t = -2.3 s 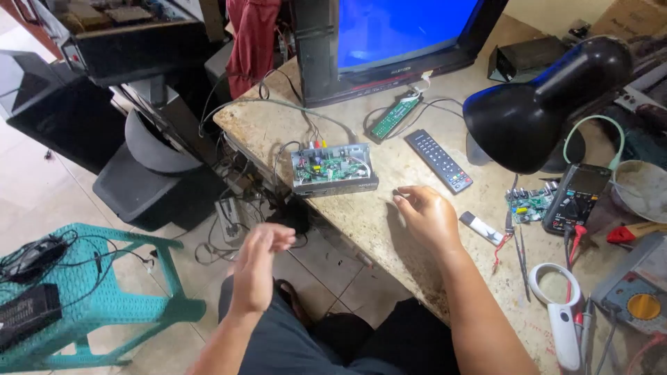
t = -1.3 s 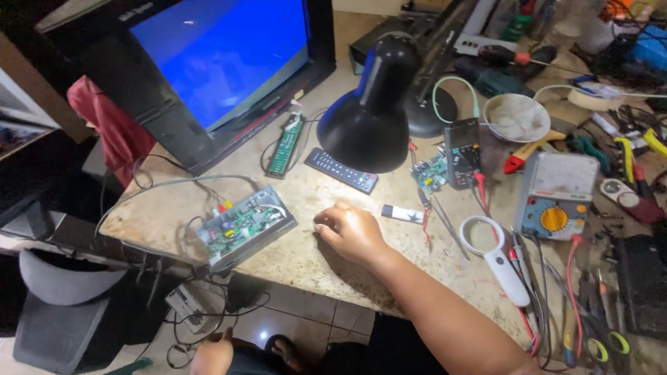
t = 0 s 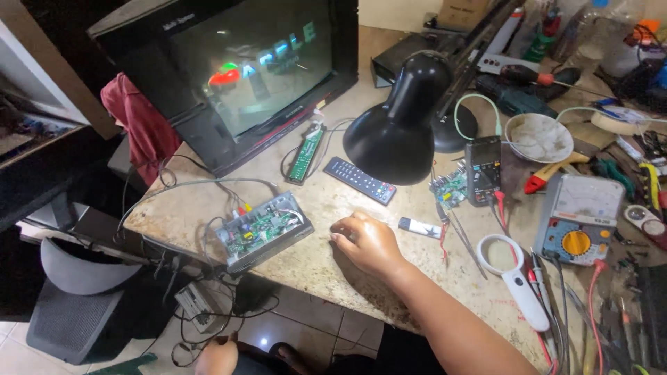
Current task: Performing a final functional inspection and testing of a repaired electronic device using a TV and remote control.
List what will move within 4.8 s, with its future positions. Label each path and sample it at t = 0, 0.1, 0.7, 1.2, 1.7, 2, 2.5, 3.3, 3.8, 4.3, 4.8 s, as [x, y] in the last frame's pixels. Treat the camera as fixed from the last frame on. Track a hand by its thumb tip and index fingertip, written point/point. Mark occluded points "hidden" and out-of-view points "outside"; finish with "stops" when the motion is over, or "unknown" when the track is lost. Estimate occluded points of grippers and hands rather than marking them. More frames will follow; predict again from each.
left hand: [232, 330]/[227, 343] [231, 332]/[228, 344] [222, 338]/[218, 351] [220, 345]/[216, 354] [219, 343]/[213, 352] [220, 344]/[214, 353] [218, 341]/[209, 350] [218, 341]/[216, 351] stops

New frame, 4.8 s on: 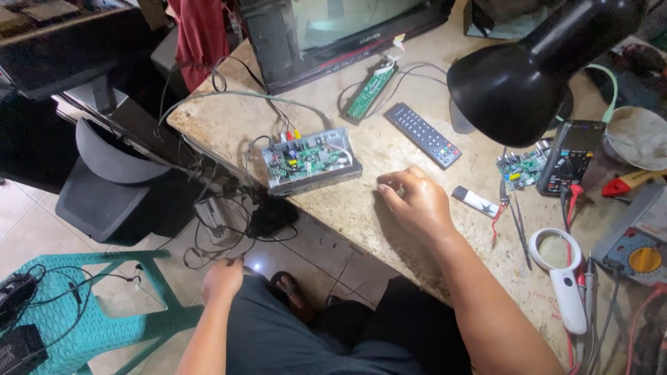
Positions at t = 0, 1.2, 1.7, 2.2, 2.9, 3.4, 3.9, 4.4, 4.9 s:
left hand: [239, 259]/[230, 265] [238, 262]/[229, 265] [237, 261]/[229, 265] [236, 262]/[229, 265] [236, 262]/[229, 265] [236, 262]/[230, 264] [240, 261]/[235, 267] [245, 242]/[242, 253] [241, 245]/[238, 259]

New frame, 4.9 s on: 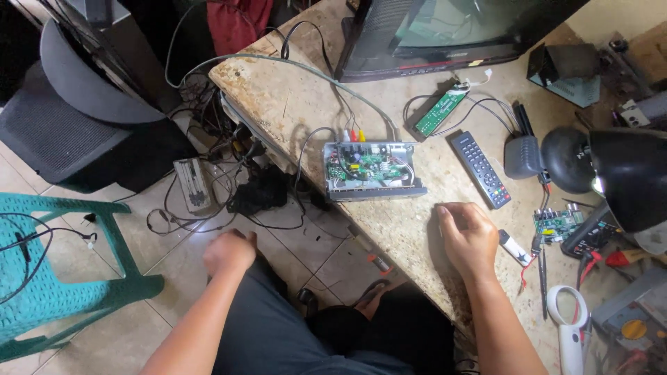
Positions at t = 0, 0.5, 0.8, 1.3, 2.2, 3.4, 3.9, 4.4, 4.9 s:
left hand: [251, 231]/[240, 244] [233, 252]/[217, 258] [271, 255]/[254, 257] [339, 273]/[313, 268] [292, 262]/[275, 269] [282, 243]/[276, 245] [254, 244]/[243, 247] [267, 241]/[260, 243] [259, 176]/[254, 171]
right hand: [444, 208]/[443, 207] [449, 212]/[444, 209] [455, 217]/[447, 215] [453, 225]/[445, 221] [452, 225]/[443, 221] [446, 221]/[438, 217] [444, 217]/[436, 215] stops

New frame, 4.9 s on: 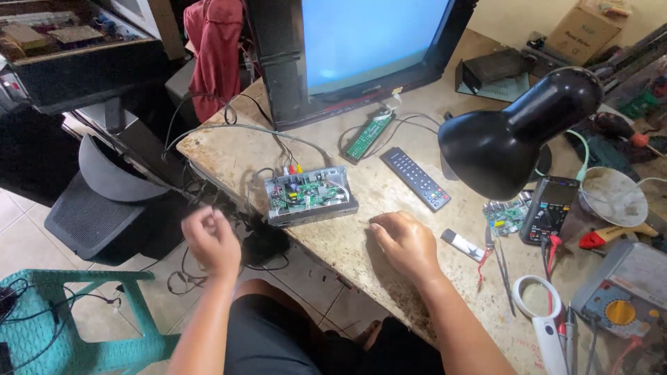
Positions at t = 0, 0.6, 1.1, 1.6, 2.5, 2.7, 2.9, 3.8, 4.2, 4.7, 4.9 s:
black power adapter with cable: hidden hidden hidden hidden hidden hidden hidden [480, 259] [485, 296] [589, 371] outside
left hand: [214, 215]/[208, 212] [227, 140]/[225, 140] [222, 142]/[223, 139] [215, 139]/[215, 139] [218, 139]/[216, 138] [219, 139]/[218, 137] [222, 141]/[221, 137] [288, 130]/[283, 129] [360, 159]/[360, 138] [370, 146]/[363, 123] [382, 150]/[366, 132]
right hand: [373, 225]/[373, 220] [374, 226]/[375, 221] [377, 223]/[374, 223] [377, 225]/[376, 223] [378, 225]/[376, 224] [378, 225]/[376, 223] [429, 199]/[437, 187] [466, 274]/[492, 269] [475, 314]/[501, 308] outside outside

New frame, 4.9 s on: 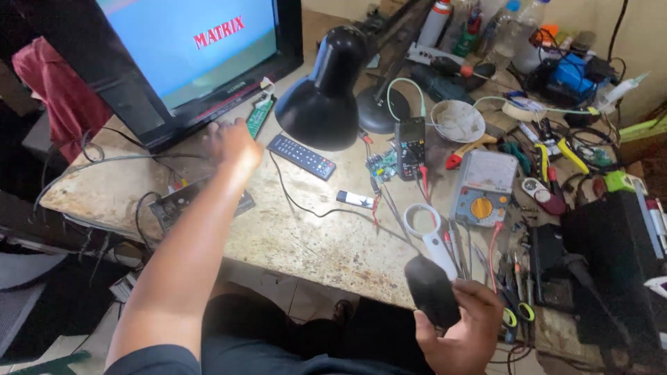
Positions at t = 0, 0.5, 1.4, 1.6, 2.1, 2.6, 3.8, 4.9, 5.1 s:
black power adapter with cable: [432, 292] [354, 348] [207, 351] [213, 348] [228, 339] [248, 326] [246, 336] [236, 342] [230, 335]
left hand: [262, 141]/[242, 129] outside/[361, 317] [183, 343]/[251, 327] [263, 353]/outside [232, 343]/[242, 366] [211, 307]/[230, 278] [202, 304]/[223, 301] [191, 311]/[213, 305] [199, 314]/[218, 318]
right hand: [423, 307]/[455, 290] outside/[359, 363] [279, 337]/[259, 328] [262, 337]/[247, 337] [295, 261]/[297, 263] [287, 304]/[281, 303] [306, 276]/[298, 269] [303, 288]/[298, 284] [304, 281]/[305, 277]

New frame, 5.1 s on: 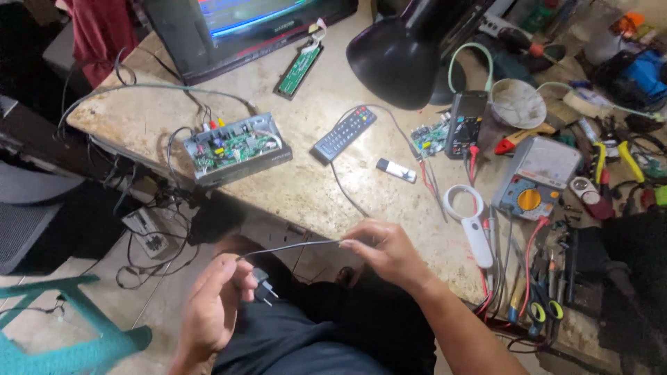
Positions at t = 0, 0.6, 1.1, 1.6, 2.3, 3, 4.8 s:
black power adapter with cable: [261, 286] hidden hidden hidden hidden hidden [167, 356]
black remote control: [345, 133] [345, 133] [345, 133] [345, 133] [345, 133] [345, 126] [366, 93]
black digital multimeter: [466, 125] [466, 125] [466, 125] [466, 125] [475, 107] [499, 127] [499, 127]
small green circuit board with connectors: [430, 138] [430, 138] [430, 138] [430, 138] [434, 133] [448, 129] [448, 129]
white magnifying glass: [471, 224] [471, 224] [471, 224] [473, 218] [487, 212] stops
left hand: [231, 261]/[250, 268] [299, 268]/[303, 270] [293, 261]/[296, 260] [279, 258]/[281, 258] [259, 266]/[262, 264] [256, 273]/[259, 273] [115, 355]/outside
right hand: [342, 245]/[341, 241] [351, 252]/[351, 242] [356, 257]/[354, 232] [453, 214]/[458, 201] [453, 112]/[514, 74] [378, 148]/[365, 124] [371, 131]/[372, 126]

